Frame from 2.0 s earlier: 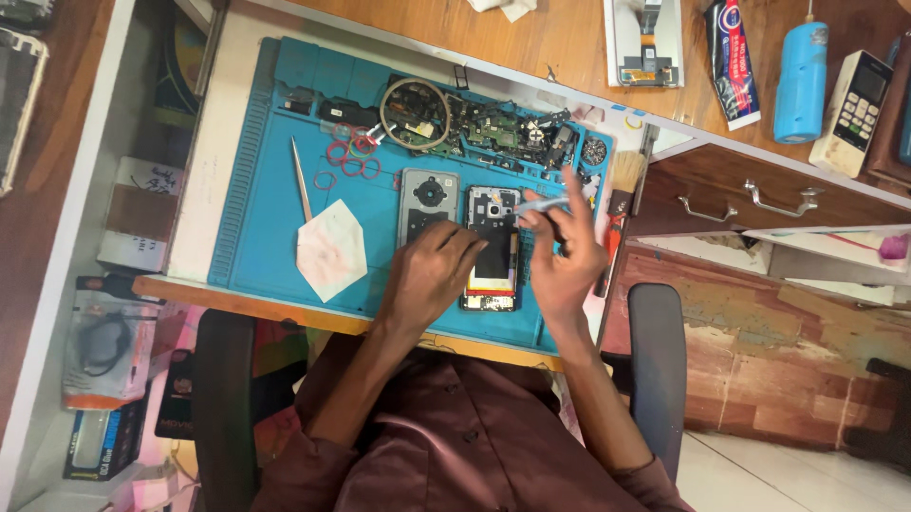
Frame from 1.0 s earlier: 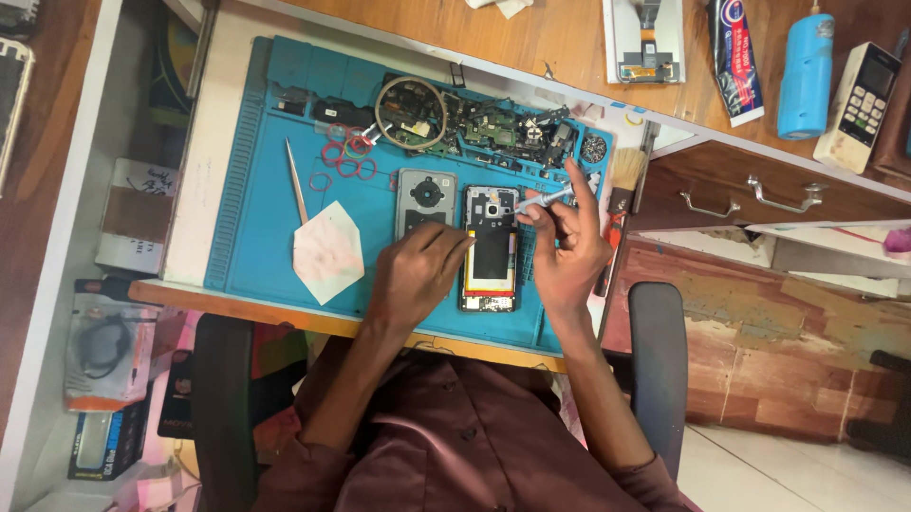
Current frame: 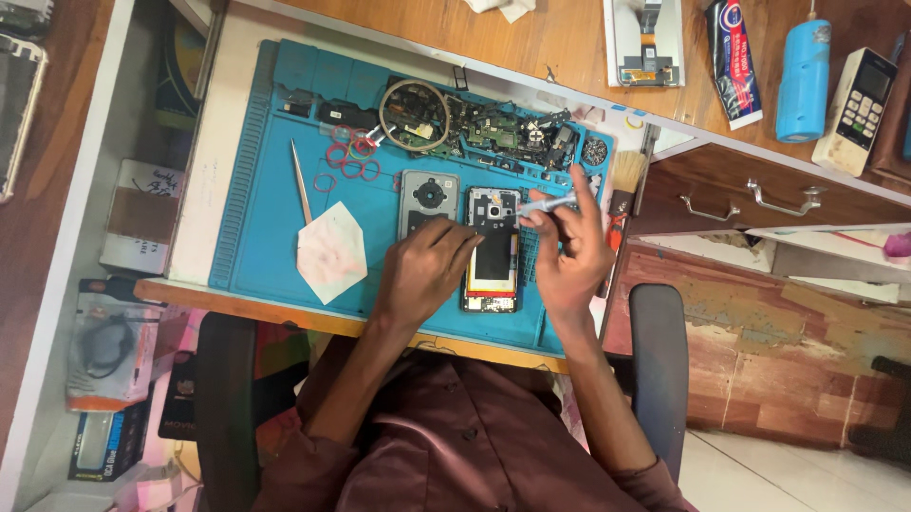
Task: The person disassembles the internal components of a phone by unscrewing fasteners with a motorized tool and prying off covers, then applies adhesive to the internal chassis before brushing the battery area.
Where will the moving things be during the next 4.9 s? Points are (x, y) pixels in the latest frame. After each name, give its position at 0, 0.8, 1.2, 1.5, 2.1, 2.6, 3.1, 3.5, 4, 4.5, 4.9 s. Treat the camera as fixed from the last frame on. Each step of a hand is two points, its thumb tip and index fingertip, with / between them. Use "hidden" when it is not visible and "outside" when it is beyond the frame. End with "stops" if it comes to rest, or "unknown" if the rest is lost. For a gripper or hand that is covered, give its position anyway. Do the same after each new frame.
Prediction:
silver precision screwdriver: (548, 203) (559, 180) (546, 178) (542, 180) (548, 175) (558, 198) (570, 197) (550, 203) (552, 201) (544, 203) (529, 191)
left hand: (478, 241)/(471, 233) (480, 247)/(469, 240) (480, 250)/(468, 236) (477, 248)/(466, 233) (475, 239)/(466, 222) (476, 232)/(482, 221) (439, 229)/(434, 219) (439, 228)/(433, 216) (440, 227)/(435, 218) (446, 229)/(441, 220) (486, 232)/(477, 212)
right hand: (535, 210)/(574, 165) (550, 184)/(593, 142) (528, 185)/(555, 153) (566, 188)/(556, 143) (544, 185)/(571, 138) (541, 206)/(595, 157) (554, 200)/(603, 161) (529, 204)/(562, 181) (563, 211)/(567, 167) (562, 209)/(566, 169) (525, 198)/(566, 146)

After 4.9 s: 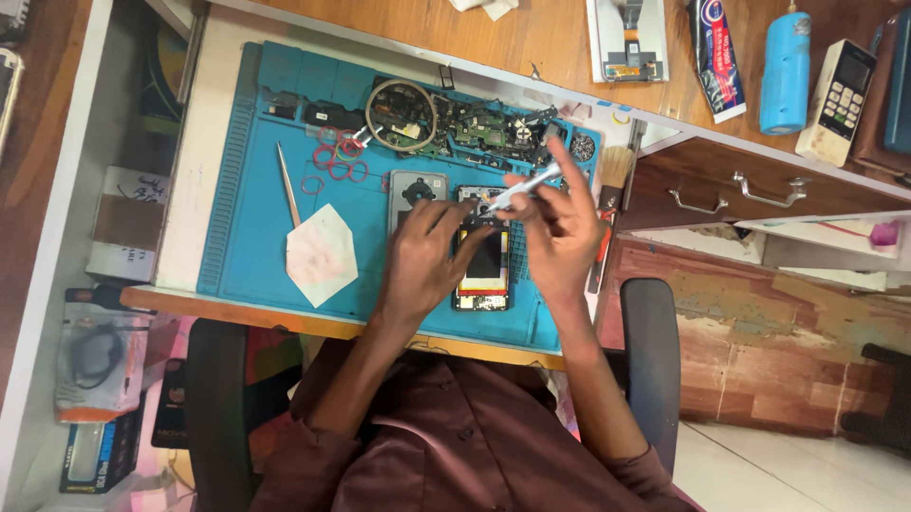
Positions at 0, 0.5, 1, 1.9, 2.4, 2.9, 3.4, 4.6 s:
silver precision screwdriver: (522, 186) (542, 173) (512, 190) (530, 182) (552, 217) (532, 216) (521, 218) hidden
left hand: (480, 228)/(471, 208) (430, 229)/(421, 223) (427, 225)/(421, 219) (456, 223)/(448, 216) (434, 230)/(434, 222) (447, 232)/(442, 219) (466, 250)/(475, 202) (456, 226)/(464, 206)
right hand: (519, 193)/(559, 141) (533, 177)/(574, 135) (507, 197)/(515, 171) (517, 190)/(550, 149) (542, 213)/(556, 166) (501, 240)/(507, 222) (504, 241)/(504, 224) (517, 225)/(517, 211)

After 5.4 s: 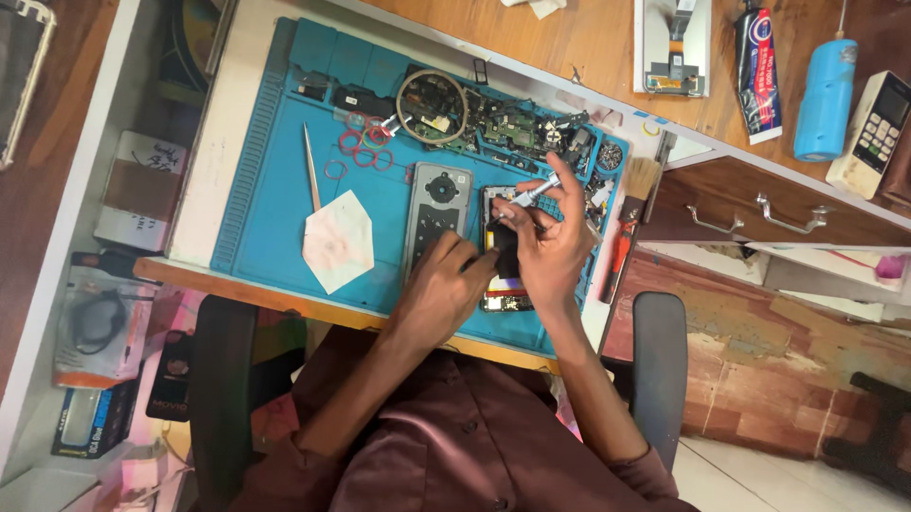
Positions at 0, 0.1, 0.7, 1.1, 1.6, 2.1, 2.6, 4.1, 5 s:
silver precision screwdriver: (534, 192) (532, 195) (497, 214) (512, 215) (531, 206) (505, 218) (510, 216) (569, 203) (554, 206)
left hand: (489, 276)/(494, 251) (488, 277)/(493, 251) (487, 277)/(490, 251) (486, 272)/(486, 251) (485, 241)/(477, 220) (484, 243)/(479, 216) (485, 242)/(480, 216) (501, 240)/(493, 214) (498, 239)/(492, 215)
right hand: (511, 204)/(551, 156) (508, 206)/(546, 160) (515, 219)/(501, 191) (530, 220)/(521, 186) (521, 215)/(562, 167) (525, 224)/(517, 192) (532, 222)/(519, 189) (558, 210)/(587, 172) (568, 215)/(568, 181)

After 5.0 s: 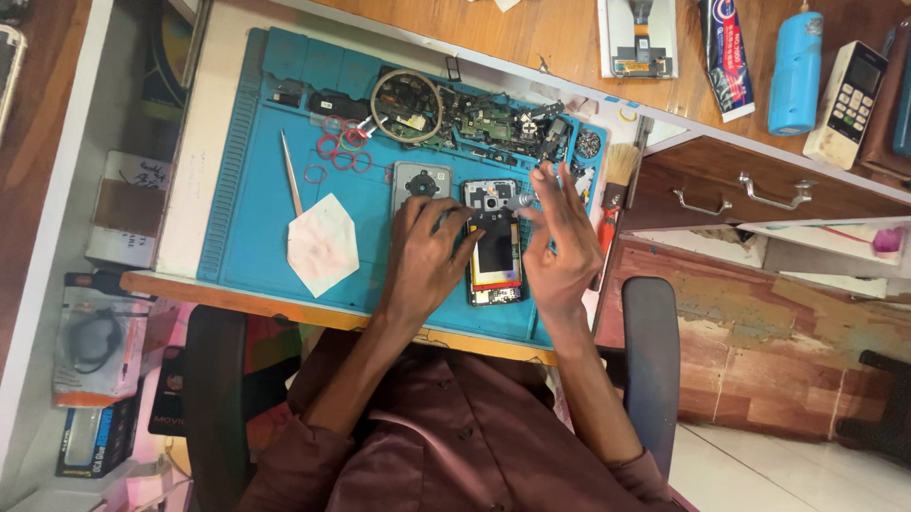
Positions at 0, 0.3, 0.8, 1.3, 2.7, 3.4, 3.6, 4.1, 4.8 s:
silver precision screwdriver: (530, 199) (542, 197) (554, 212) (541, 236) hidden hidden hidden hidden (562, 226)
black motherboard cover with graphite flap: (492, 216) (492, 216) (492, 216) (497, 219) (514, 224) (516, 207) (517, 207) (500, 181) (424, 228)
left hand: (479, 235)/(471, 211) (479, 232)/(474, 213) (491, 251)/(478, 188) (474, 242)/(488, 176) (491, 226)/(498, 206) (491, 214)/(500, 181) (493, 213)/(498, 181) (459, 194)/(494, 162) (390, 243)/(414, 214)
right hand: (545, 207)/(541, 173) (540, 202)/(570, 162) (553, 203)/(569, 171) (507, 232)/(522, 238) (536, 201)/(534, 192) (535, 236)/(531, 193) (533, 233)/(532, 194) (517, 230)/(532, 192) (538, 222)/(549, 190)

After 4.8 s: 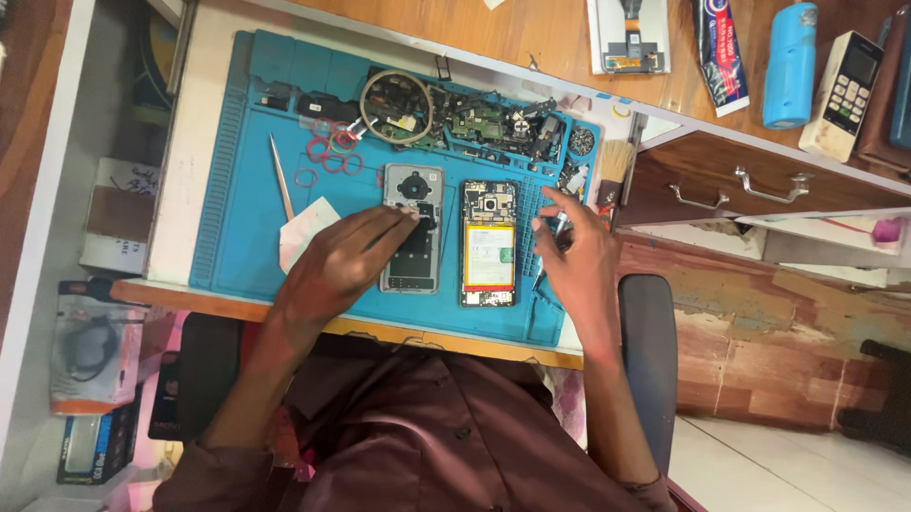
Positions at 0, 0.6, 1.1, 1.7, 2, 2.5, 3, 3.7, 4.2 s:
silver precision screwdriver: (558, 228) hidden hidden hidden hidden hidden (604, 252) stops
opened smartphone with yellow-edged battery: (490, 243) (490, 243) (506, 260) (528, 266) (560, 286) (576, 293) (813, 268) (665, 333) (556, 367)
left hand: (385, 246)/(408, 217) (396, 265)/(415, 238) (445, 292)/(449, 264) (522, 259)/(514, 230) (557, 280)/(529, 233) (524, 271)/(520, 231) (545, 269)/(554, 258) (574, 342)/(585, 256) (573, 363)/(580, 251)
right hand: (535, 222)/(546, 190) (490, 262)/(512, 183) (497, 284)/(534, 198) (522, 300)/(590, 177) (543, 324)/(642, 185) (587, 324)/(661, 187) (787, 267)/(776, 200) (679, 353)/(756, 253) (589, 392)/(654, 291)

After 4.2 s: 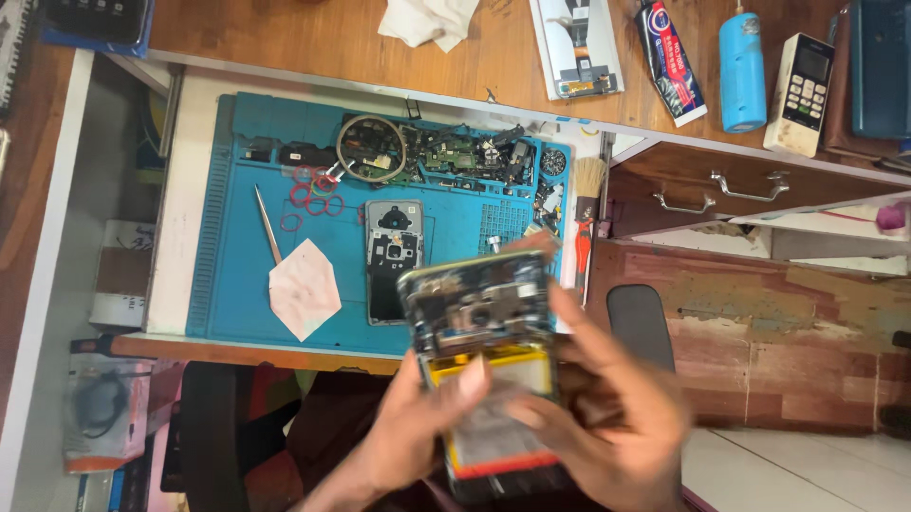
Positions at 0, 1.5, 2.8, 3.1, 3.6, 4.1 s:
opened smartphone with yellow-edged battery: (487, 374) (441, 337) (444, 314) (446, 305) (439, 313) (439, 321)
red-handled paintbrush: (585, 230) (664, 236) (610, 317) (612, 345) (593, 373) (541, 344)
left hand: (488, 368)/(504, 263) (354, 252)/(463, 200) (386, 244)/(472, 200) (387, 237)/(477, 197) (374, 236)/(465, 203) (374, 238)/(459, 207)
right hand: (527, 396)/(579, 293) (603, 234)/(610, 219) (528, 294)/(540, 271) (538, 312)/(535, 302) (536, 297)/(528, 291) (513, 282)/(491, 272)

